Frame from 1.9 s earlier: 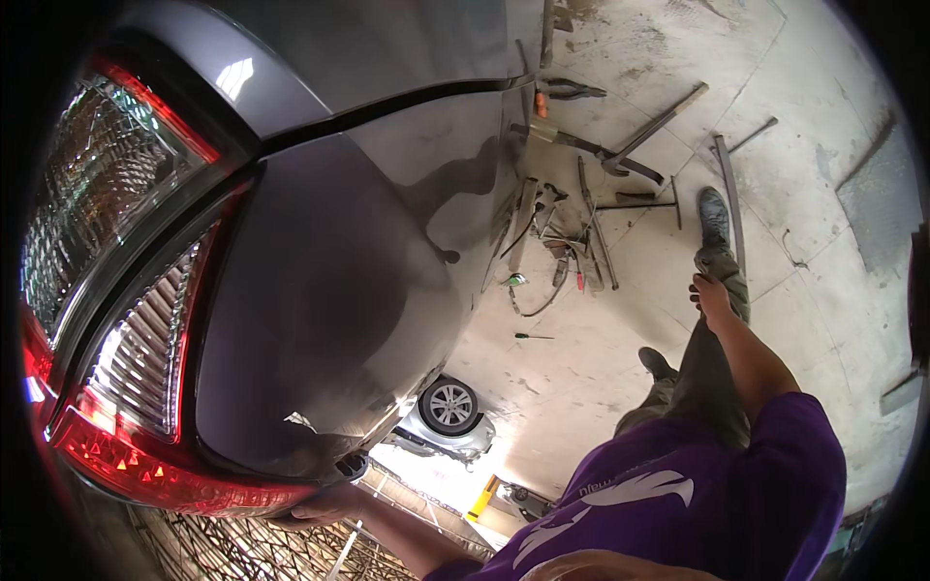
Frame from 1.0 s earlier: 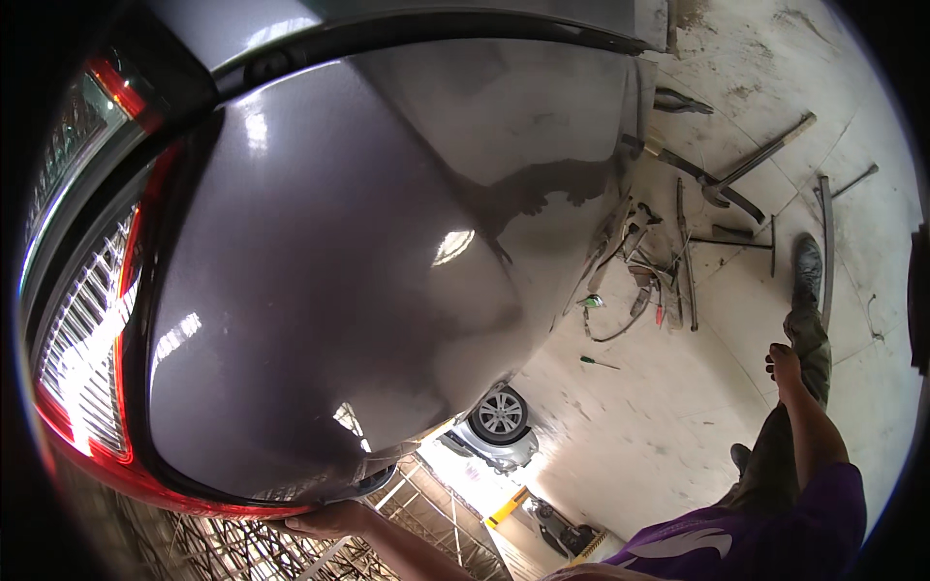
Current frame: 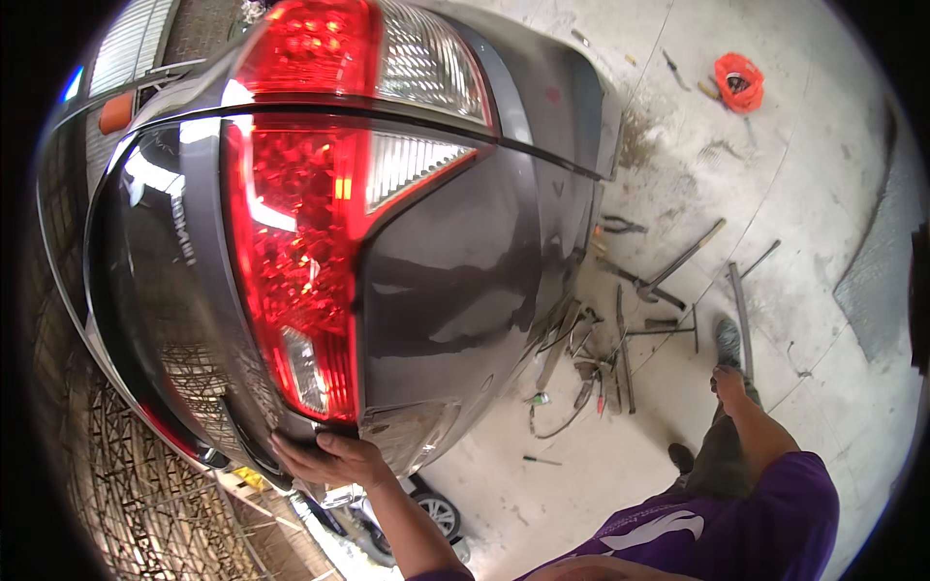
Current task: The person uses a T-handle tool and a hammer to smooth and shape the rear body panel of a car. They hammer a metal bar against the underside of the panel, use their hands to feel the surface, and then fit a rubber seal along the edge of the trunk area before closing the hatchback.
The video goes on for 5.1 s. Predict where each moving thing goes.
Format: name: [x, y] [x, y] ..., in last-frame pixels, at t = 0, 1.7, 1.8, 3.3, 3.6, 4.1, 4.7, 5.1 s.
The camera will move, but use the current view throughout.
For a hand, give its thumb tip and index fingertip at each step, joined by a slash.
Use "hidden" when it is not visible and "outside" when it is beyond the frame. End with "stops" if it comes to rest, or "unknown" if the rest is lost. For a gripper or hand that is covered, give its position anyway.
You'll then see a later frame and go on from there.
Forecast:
grey car tailgate: [356, 385] [360, 449] [362, 439] [375, 397] [371, 433] [371, 444] [356, 508] [328, 522]
left hand: [321, 435]/[273, 434] [681, 530]/[686, 527] [678, 529]/[684, 527] [545, 522]/[553, 516] [562, 535]/[567, 528] [637, 550]/[641, 548] [600, 539]/[605, 539] [496, 529]/[478, 527]
right hand: [714, 369]/[710, 371] [341, 454]/[355, 437] [341, 443]/[353, 429] [312, 454]/[305, 430] [337, 459]/[329, 437] [342, 433]/[335, 439] [323, 522]/[329, 508] [270, 564]/[242, 562]

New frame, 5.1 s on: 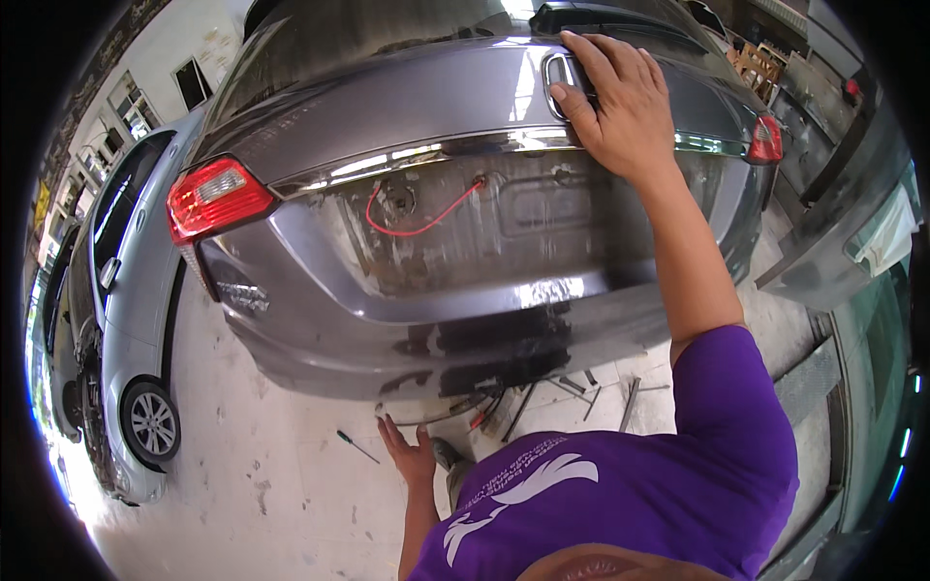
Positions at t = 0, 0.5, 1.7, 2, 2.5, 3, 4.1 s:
grey car tailgate: [501, 182] [478, 193] [488, 213] [479, 217] [477, 209] [465, 205] [485, 214]
left hand: [423, 429]/[387, 419] [440, 403]/[394, 393] [457, 526]/[455, 525] [456, 543]/[446, 545] [455, 528]/[446, 529] [461, 499]/[452, 502] [468, 540]/[458, 542]
right hand: [560, 84]/[575, 35] [557, 102]/[573, 48] [538, 196]/[495, 164] [541, 191]/[490, 173] [551, 180]/[494, 155] [517, 164]/[523, 116] [536, 182]/[490, 157]

